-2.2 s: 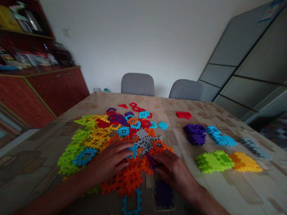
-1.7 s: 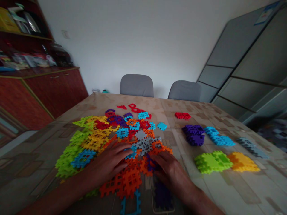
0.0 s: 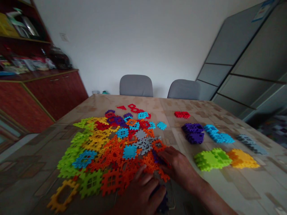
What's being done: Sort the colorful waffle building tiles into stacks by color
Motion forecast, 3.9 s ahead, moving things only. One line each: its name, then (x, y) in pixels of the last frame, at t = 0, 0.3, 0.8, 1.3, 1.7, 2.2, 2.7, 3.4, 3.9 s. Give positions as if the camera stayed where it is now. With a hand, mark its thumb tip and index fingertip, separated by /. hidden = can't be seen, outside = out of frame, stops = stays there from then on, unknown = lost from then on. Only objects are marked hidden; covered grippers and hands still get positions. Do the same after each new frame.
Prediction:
solid purple square tile: (161, 200) (159, 199) (157, 170) (192, 136) (201, 135) (201, 138) (198, 137) stops
purple open-frame tile: (157, 156) (157, 157) (173, 144) (207, 132) (206, 133) (204, 135) (202, 137) (202, 135) (200, 130)
left hand: (164, 214)/(163, 191) (159, 213)/(165, 187) (149, 178)/(162, 153) (192, 141)/(194, 124) (202, 137)/(200, 128) (200, 141)/(197, 134) (197, 138)/(194, 132) (190, 142)/(188, 137) (190, 142)/(189, 137)
right hand: (160, 164)/(156, 158) (160, 163)/(154, 153) (179, 149)/(172, 136) (213, 137)/(209, 128) (206, 136)/(205, 130) (206, 136)/(207, 134) (203, 136)/(202, 133) (200, 135)/(201, 132) (203, 132)/(203, 131)

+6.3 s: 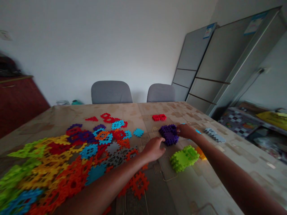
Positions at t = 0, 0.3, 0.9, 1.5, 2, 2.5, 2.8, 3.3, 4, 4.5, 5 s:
solid blue square tile: (96, 173) (96, 173) (96, 173) (96, 173) (96, 173) (96, 173) (96, 173) (96, 173) (89, 168) (86, 188) (83, 188)
left hand: (167, 147)/(166, 141) (167, 147)/(166, 142) (167, 146)/(166, 141) (168, 146)/(167, 141) (166, 142)/(164, 137) (167, 142)/(166, 138) (128, 137)/(132, 132) (58, 183)/(70, 170) (82, 168)/(95, 158) (84, 193)/(98, 172) (79, 200)/(99, 168)
right hand: (175, 133)/(176, 131) (174, 134)/(175, 132) (174, 135)/(175, 133) (173, 137)/(174, 136) (173, 133)/(175, 134) (172, 128)/(169, 130) (154, 153)/(149, 152) (121, 194)/(111, 190) (112, 205)/(107, 199) outside (119, 206)/(121, 214)

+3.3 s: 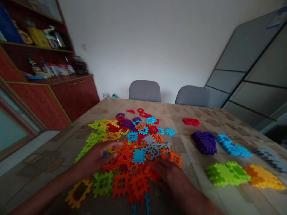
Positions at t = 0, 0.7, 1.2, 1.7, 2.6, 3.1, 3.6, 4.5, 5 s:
blue arch-cutout tile: (141, 204) (141, 204) (141, 206) (151, 195) (155, 200) (160, 200) (166, 209) (173, 206) (173, 206)
solid blue square tile: (139, 156) (136, 149) (133, 163) (133, 162) (120, 151) hidden hidden hidden (140, 214)
blue four-pane window tile: (132, 137) (132, 137) (132, 137) (132, 137) (132, 137) (132, 137) (132, 137) (132, 135) (132, 154)
blue four-pane window tile: (143, 130) (143, 130) (143, 130) (143, 130) (143, 130) (143, 130) (143, 130) (142, 131) (158, 162)
left hand: (119, 152)/(123, 146) (132, 147)/(138, 143) (133, 166)/(141, 154) (130, 170)/(144, 151) (119, 156)/(131, 140) unknown
right hand: (158, 179)/(149, 173) (154, 184)/(150, 178) (141, 205)/(147, 202) (159, 188)/(162, 196) (156, 203)/(149, 191) (162, 214)/(151, 185) (163, 207)/(153, 201) (141, 134)/(144, 126) (164, 172)/(160, 150)

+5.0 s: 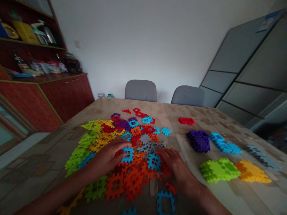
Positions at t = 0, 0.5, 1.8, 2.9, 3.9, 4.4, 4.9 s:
blue four-pane window tile: (127, 154) (126, 155) (126, 211) outside outside hidden hidden
blue four-pane window tile: (154, 161) (155, 164) (169, 193) (168, 197) (174, 189) outside outside
left hand: (126, 153)/(131, 146) (123, 161)/(133, 148) outside/(131, 193) outside/(136, 207) outside/(154, 198) outside/(137, 201) outside/(137, 198)
right hand: (159, 171)/(155, 149) (158, 174)/(152, 157) (170, 211)/(156, 171) (176, 212)/(155, 175) (179, 199)/(166, 165) outside/(139, 194) outside/(143, 189)

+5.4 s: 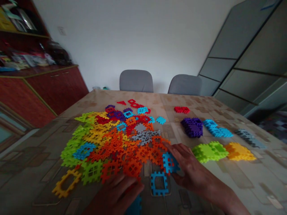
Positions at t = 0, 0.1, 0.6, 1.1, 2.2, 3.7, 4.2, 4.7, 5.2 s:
blue arch-cutout tile: (159, 183) (159, 183) (139, 180) (132, 186) (123, 162) (127, 168) (100, 212) (101, 212) (100, 204)
blue four-pane window tile: (170, 162) (169, 163) (173, 164) (158, 187) (155, 186) (156, 185) (154, 186) stops
blue arch-cutout tile: (122, 127) (122, 127) (122, 127) (122, 127) (122, 125) (130, 163) (100, 211) (100, 211) hidden
left hand: outside/(144, 186) outside/(152, 181) (128, 189)/(150, 164) (123, 191)/(146, 172) (125, 128)/(128, 123) (127, 175)/(134, 150) outside/(114, 184) outside/(115, 185) (84, 157)/(92, 141)
right hand: (177, 170)/(163, 142) (176, 171)/(162, 143) (178, 174)/(166, 144) (173, 197)/(145, 163) (159, 183)/(144, 166) (158, 183)/(145, 166) (168, 192)/(145, 165) (168, 191)/(145, 165) (161, 179)/(146, 163)

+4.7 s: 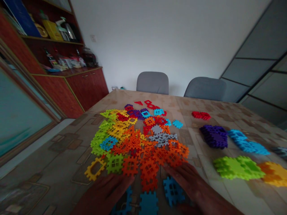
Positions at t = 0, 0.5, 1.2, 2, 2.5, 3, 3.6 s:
blue arch-cutout tile: (122, 202) (122, 194) stops
blue four-pane window tile: (109, 143) (108, 143) (151, 168) (156, 174) (161, 172) (174, 188) (174, 189)
left hand: outside/(133, 180) (108, 149)/(114, 135) (146, 155)/(155, 149) (127, 154)/(137, 154) (126, 154)/(136, 155) (128, 156)/(138, 158) (127, 160)/(139, 162)
right hand: (186, 200)/(164, 167) (178, 186)/(163, 165) (178, 179)/(164, 163) (156, 173)/(150, 170) (171, 177)/(158, 165) (185, 211)/(175, 180) (177, 209)/(161, 164)

